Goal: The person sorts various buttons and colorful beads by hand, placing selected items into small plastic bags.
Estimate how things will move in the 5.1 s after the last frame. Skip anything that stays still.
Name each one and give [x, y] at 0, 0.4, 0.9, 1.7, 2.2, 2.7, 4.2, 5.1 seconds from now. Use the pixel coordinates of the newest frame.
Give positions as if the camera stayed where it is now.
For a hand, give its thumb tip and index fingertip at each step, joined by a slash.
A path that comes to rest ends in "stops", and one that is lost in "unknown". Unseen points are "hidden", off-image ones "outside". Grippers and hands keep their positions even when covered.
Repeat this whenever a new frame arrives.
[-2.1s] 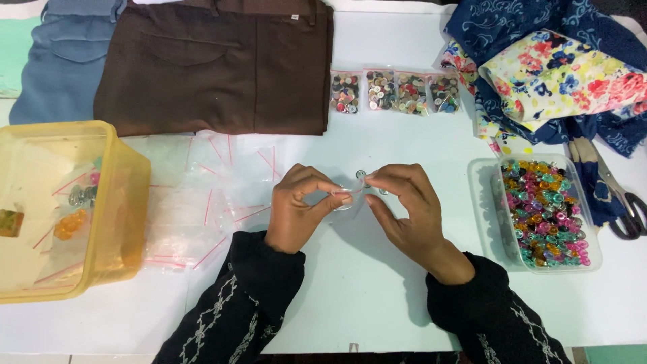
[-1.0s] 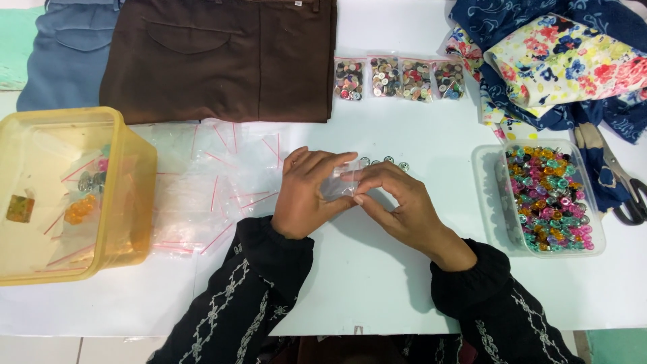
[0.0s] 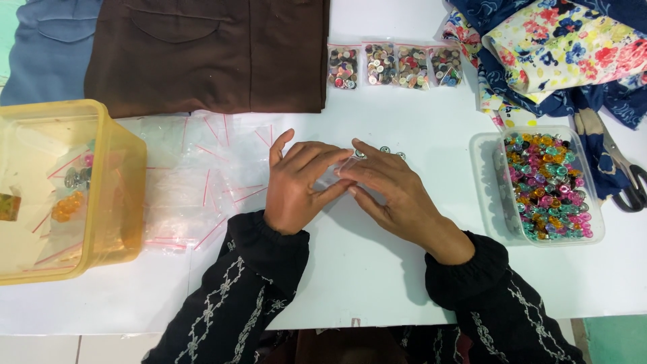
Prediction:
small clear zip bag: [334, 174] [326, 157] [327, 151] [344, 166] [343, 163] [335, 156] [338, 162] [341, 162]
left hand: [352, 175]/[351, 152] [343, 164]/[332, 135] [345, 162]/[332, 132] [361, 178]/[350, 148] [357, 175]/[347, 145] [352, 167]/[339, 137] [354, 172]/[343, 142] [358, 172]/[347, 142]
right hand: [349, 186]/[336, 171] [370, 164]/[368, 146] [372, 167]/[359, 160] [372, 155]/[357, 152] [381, 145]/[356, 131] [381, 178]/[361, 159] [386, 170]/[370, 151] [389, 147]/[385, 139]

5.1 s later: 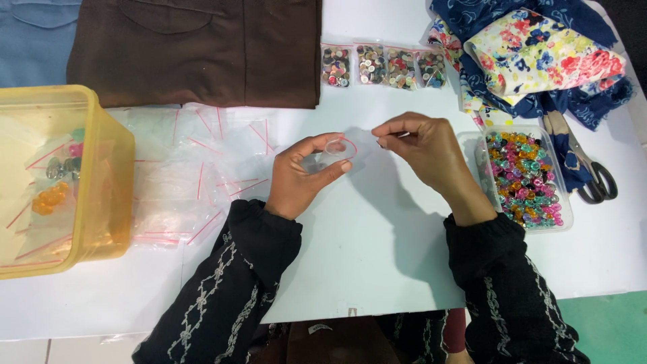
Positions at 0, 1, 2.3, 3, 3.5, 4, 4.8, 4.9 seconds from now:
small clear zip bag: [337, 156] [327, 158] [342, 155] [342, 155] [349, 152] [338, 154] [49, 218] outside
left hand: [354, 165]/[342, 137] [329, 145]/[339, 133] [332, 148]/[330, 145] [346, 162]/[335, 138] [353, 172]/[350, 156] [343, 177]/[338, 158] [61, 230]/[32, 215] [10, 210]/outside
right hand: [382, 142]/[379, 134] [345, 149]/[342, 130] [353, 147]/[352, 150] [355, 144]/[352, 143] [369, 133]/[366, 136] [361, 142]/[361, 137] [82, 205]/[80, 192] [10, 216]/outside

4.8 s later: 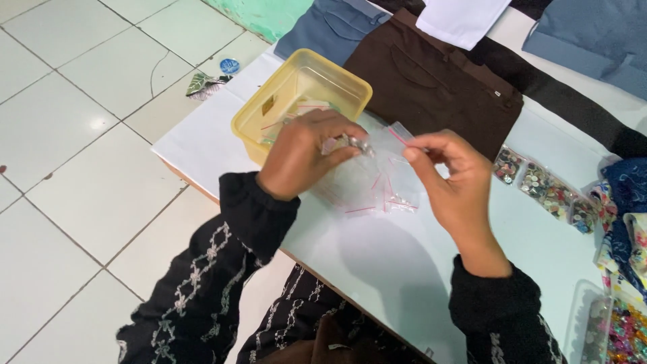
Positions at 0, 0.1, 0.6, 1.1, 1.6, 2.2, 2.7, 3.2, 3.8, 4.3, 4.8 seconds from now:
small clear zip bag: [382, 145] [347, 123] [313, 143] [334, 153] hidden hidden hidden hidden hidden hidden hidden
left hand: [362, 153]/[367, 137] [338, 125]/[342, 111] [309, 153]/[320, 139] [328, 145]/[341, 128] [517, 287]/[544, 274] [606, 322]/[625, 325] [624, 334]/[645, 344] outside [601, 321]/[606, 319] outside [643, 334]/outside
right hand: [403, 149]/[408, 142] [370, 131]/[373, 126] [305, 183]/[315, 165] [365, 218]/[376, 184] [544, 334]/[561, 309] outside outside outside outside/[644, 356] outside outside/[646, 352]

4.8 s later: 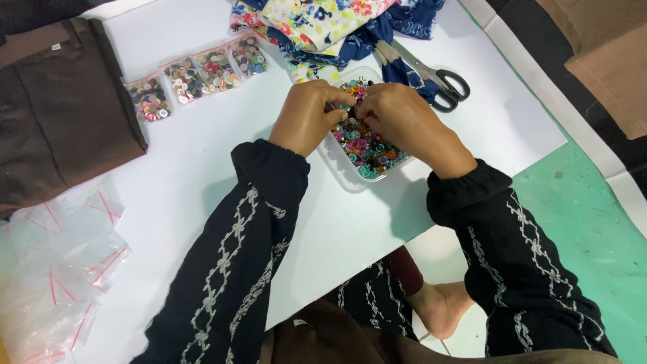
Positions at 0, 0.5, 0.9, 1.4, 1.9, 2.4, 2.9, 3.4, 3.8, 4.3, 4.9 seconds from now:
teal bead: hidden [235, 169] [202, 205] [204, 198] stops
orange bead: hidden hidden hidden hidden hidden [377, 99] [386, 89] [378, 91] [381, 90] [390, 86] [384, 90]
left hand: [343, 111]/[351, 97] [238, 170]/[244, 158] [198, 211]/[202, 196] [324, 110]/[333, 103] [329, 98]/[331, 109] [351, 101]/[351, 96] [346, 105]/[348, 112] [351, 108]/[351, 109] [352, 106]/[358, 105] [364, 91]/[366, 96] [361, 104]/[363, 99]
right hand: [366, 121]/[360, 117] [292, 161]/[281, 157] [226, 219]/[218, 215] [350, 111]/[336, 104] [358, 116]/[350, 109] [372, 110]/[369, 99] [384, 95]/[380, 87] [375, 99]/[371, 89] [378, 99]/[373, 89] [389, 92]/[387, 81] [381, 101]/[379, 88]

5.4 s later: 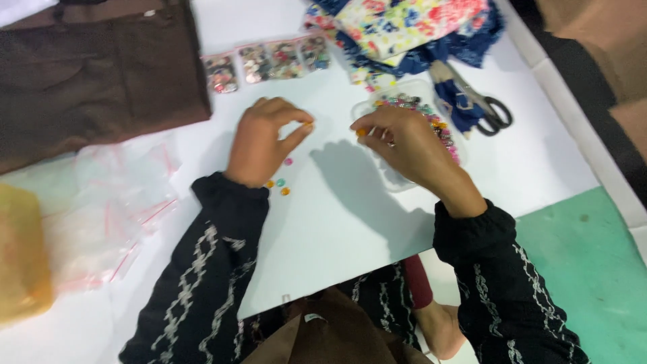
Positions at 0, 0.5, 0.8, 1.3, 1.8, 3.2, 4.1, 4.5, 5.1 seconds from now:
teal bead: [257, 168] [257, 168] [257, 169] [256, 169] [249, 160] [416, 121] hidden hidden hidden
teal bead: [280, 182] [280, 182] [283, 182] [284, 167] [284, 153] [428, 116] hidden hidden hidden
orange bead: [361, 132] [273, 174] [269, 171] [269, 171] [269, 171] hidden hidden hidden hidden
orange bead: [308, 124] [289, 140] [278, 150] [288, 167] [288, 174] [288, 174] [288, 174] [288, 174] hidden
left hand: [309, 126]/[313, 123] [246, 180]/[249, 169] [245, 168]/[251, 160] [258, 172]/[261, 166] [250, 165]/[253, 155] [410, 125]/[427, 105] [325, 140]/[333, 129] [255, 191]/[247, 153] [247, 174]/[250, 160]
right hand: [362, 143]/[354, 130] [281, 176]/[269, 170] [283, 183]/[277, 176] [288, 162]/[280, 155] [285, 156]/[278, 153] [430, 123]/[424, 108] [430, 121]/[423, 111] [295, 194]/[286, 179] [273, 150]/[268, 146]

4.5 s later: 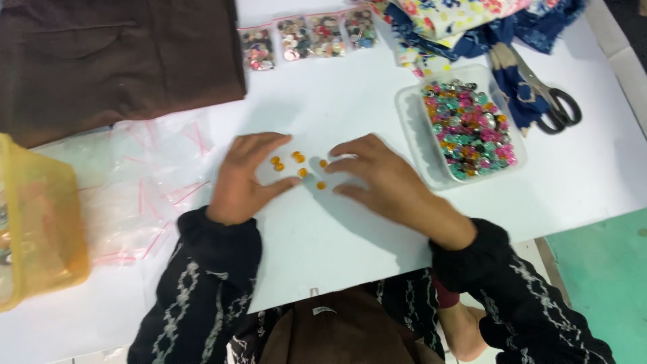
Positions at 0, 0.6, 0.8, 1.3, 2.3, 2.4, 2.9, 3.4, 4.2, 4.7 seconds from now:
orange bead: [320, 185] [320, 185] [296, 168] hidden hidden hidden hidden hidden hidden hidden
left hand: [295, 180]/[290, 139] [286, 160]/[291, 146] [288, 163]/[292, 144] [287, 162]/[292, 143] [309, 152]/[308, 126] [314, 158]/[309, 127] [315, 152]/[315, 131] [424, 128]/[435, 111] [458, 131]/[464, 124] [451, 138]/[448, 139]
right hand: [338, 187]/[330, 170] [315, 137]/[311, 133] [298, 169]/[295, 160] [309, 148]/[304, 144] [328, 141]/[319, 129] [327, 141]/[319, 131] [327, 142]/[323, 133] [470, 123]/[468, 105] [499, 138]/[498, 126] [500, 134]/[495, 119]

